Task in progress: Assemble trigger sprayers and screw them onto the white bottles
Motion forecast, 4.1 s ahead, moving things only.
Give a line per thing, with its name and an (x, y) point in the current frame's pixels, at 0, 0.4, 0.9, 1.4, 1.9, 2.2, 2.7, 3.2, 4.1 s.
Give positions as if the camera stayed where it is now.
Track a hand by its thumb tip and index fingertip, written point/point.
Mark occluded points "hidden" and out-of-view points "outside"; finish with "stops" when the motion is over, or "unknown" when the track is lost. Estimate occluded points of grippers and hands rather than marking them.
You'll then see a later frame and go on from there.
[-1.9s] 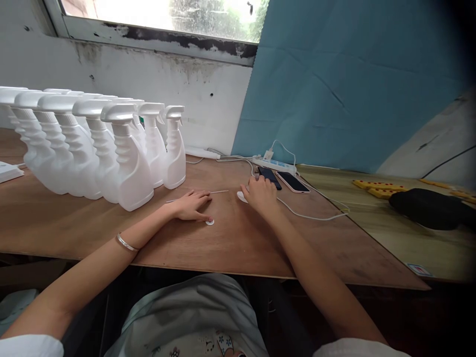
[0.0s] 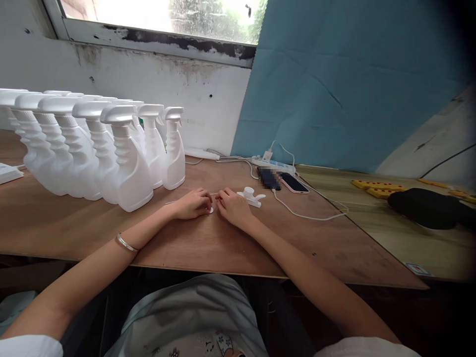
left hand: (210, 212)/(209, 212) (211, 211)/(208, 211) (211, 210)/(209, 211) (211, 207)/(212, 205) (210, 208)/(209, 206) (211, 207)/(208, 206) (212, 205)/(207, 204) (212, 203)/(206, 203) (201, 190)/(200, 195)
right hand: (220, 200)/(218, 200) (217, 204)/(216, 204) (214, 205)/(213, 209) (214, 201)/(219, 209) (214, 201)/(215, 209) (216, 203)/(212, 203) (214, 207)/(210, 204) (209, 204)/(212, 207) (217, 209)/(208, 209)

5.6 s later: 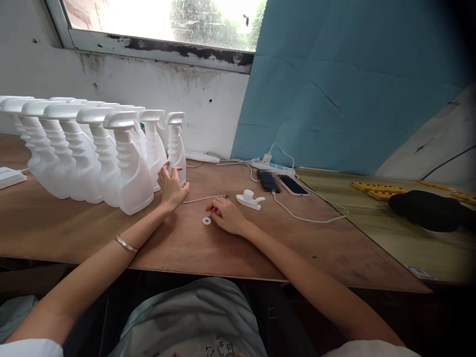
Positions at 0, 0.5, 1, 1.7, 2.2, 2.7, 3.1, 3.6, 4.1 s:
white plastic bottle: (177, 162) (178, 161) (178, 161) (180, 161) (182, 159) (195, 164) (201, 191) (204, 191) (205, 182)
white trigger sprayer head: (175, 118) (176, 118) (177, 118) (180, 119) (181, 118) (219, 131) (238, 188) (239, 188) (233, 174)
left hand: (186, 182)/(181, 169) (183, 182)/(174, 165) (185, 182)/(169, 164) (185, 182)/(175, 163) (185, 175)/(173, 156) (191, 174)/(190, 160) (198, 179)/(194, 163) (202, 203)/(201, 183) (194, 192)/(198, 177)
right hand: (214, 212)/(208, 213) (215, 212)/(209, 213) (215, 211)/(208, 213) (215, 211)/(209, 213) (216, 210)/(210, 213) (219, 202)/(213, 199) (223, 193)/(225, 183) (222, 199)/(219, 190) (225, 194)/(220, 194)

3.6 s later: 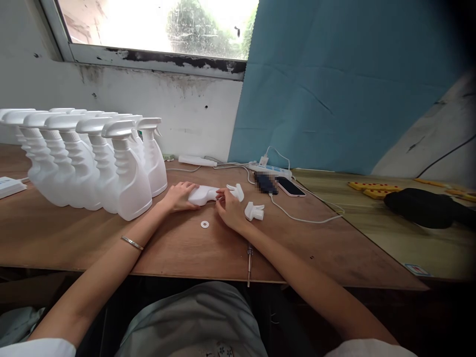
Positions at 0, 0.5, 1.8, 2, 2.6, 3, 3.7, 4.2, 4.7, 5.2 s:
white plastic bottle: (201, 195) (202, 186) (215, 189) (214, 185) (217, 185) (217, 189) (210, 183) (208, 184) stops
white trigger sprayer head: (235, 191) (229, 177) (261, 176) (263, 181) (268, 184) (265, 178) (263, 183) (260, 182) (257, 182) (252, 183)
left hand: (199, 207)/(199, 187) (191, 196)/(195, 181) (198, 208)/(198, 173) (197, 197)/(196, 170) (194, 191)/(199, 172) (196, 206)/(197, 176) (186, 175)/(192, 190) (183, 173)/(184, 196) (182, 172)/(183, 191) (178, 174)/(186, 188)
right hand: (219, 202)/(216, 193) (222, 197)/(217, 197) (250, 174)/(247, 175) (248, 174)/(243, 178) (253, 178)/(250, 181) (250, 176)/(244, 175) (251, 173)/(241, 177) (248, 176)/(240, 178) (247, 177)/(238, 176) (237, 183)/(239, 182)

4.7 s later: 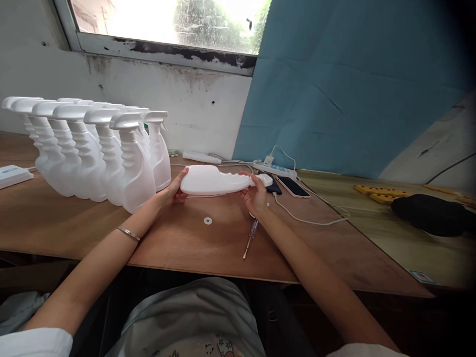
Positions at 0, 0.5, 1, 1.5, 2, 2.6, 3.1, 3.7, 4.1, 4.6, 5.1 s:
white plastic bottle: (211, 180) (210, 180) (203, 162) (200, 164) stops
white trigger sprayer head: (263, 180) (258, 181) (239, 163) (248, 162) (258, 162) (298, 158) (280, 178) (251, 199) (267, 184) stops
thin translucent dip tube: hidden hidden hidden hidden (230, 170) (243, 163) (229, 183) (213, 177) (219, 179) (226, 176) (238, 175)
left hand: (187, 168)/(187, 187) (183, 169)/(190, 183) (190, 183)/(191, 184) (191, 185)/(192, 183) (190, 180)/(191, 181) (190, 183)/(189, 186) (197, 180)/(198, 183) (198, 183)/(193, 184) (197, 183)/(191, 185) (195, 178)/(188, 182) (201, 181)/(197, 182)
right hand: (253, 175)/(244, 174) (242, 181)/(244, 180) (225, 162)/(228, 161) unknown

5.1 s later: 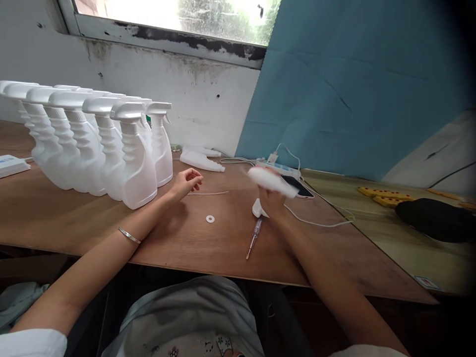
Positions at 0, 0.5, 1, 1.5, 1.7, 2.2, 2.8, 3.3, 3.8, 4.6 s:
white trigger sprayer head: (271, 181) (210, 198) (206, 198) (208, 191) (208, 192) (191, 175) (193, 177) (195, 180) (200, 184) (201, 184)
clear-handled screwdriver: (254, 238) (254, 238) (254, 238) (254, 238) (254, 238) (254, 238) (254, 238) (254, 238) (254, 240) (230, 196)
thin translucent dip tube: (244, 173) (262, 191) (282, 212) (283, 216) (278, 213) (265, 204) (250, 192) (219, 187) stops
left hand: (204, 178)/(201, 179) (216, 190)/(220, 191) (217, 190)/(210, 179) (222, 198)/(214, 184) (220, 200)/(216, 184) (203, 177)/(197, 169) (195, 169)/(201, 168) (198, 170)/(203, 178) (204, 174)/(209, 184) (204, 179)/(206, 183)
right hand: (255, 178)/(255, 175) (225, 200)/(223, 198) (220, 202)/(220, 203) (219, 203)/(215, 203) (217, 206)/(215, 208) (220, 208)/(219, 211) (221, 202)/(207, 197) (216, 201)/(210, 184) (237, 221)/(248, 213) (230, 202)/(229, 201)

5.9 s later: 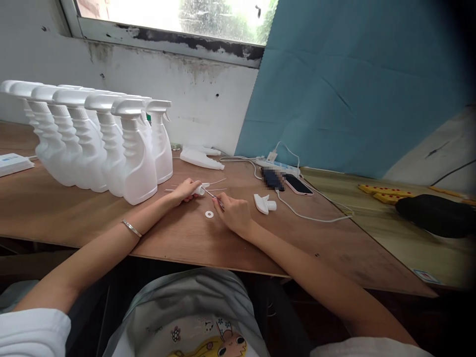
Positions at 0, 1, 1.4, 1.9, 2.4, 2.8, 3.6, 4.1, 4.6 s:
clear-handled screwdriver: (216, 198) (218, 193) (217, 194) (217, 193) (218, 192) (219, 194) (218, 196) (217, 197) (223, 190)
left hand: (203, 183)/(198, 186) (202, 178)/(197, 184) (200, 180)/(198, 186) (199, 181)/(198, 187) (199, 179)/(196, 186) (200, 182)/(195, 190) (201, 189)/(196, 195) stops
right hand: (214, 200)/(218, 203) (217, 190)/(217, 198) (216, 193)/(218, 200) (216, 192)/(219, 199) (217, 190)/(217, 197) (216, 192)/(217, 198) (216, 194)/(218, 200) (216, 195)/(218, 200) (222, 188)/(225, 192)

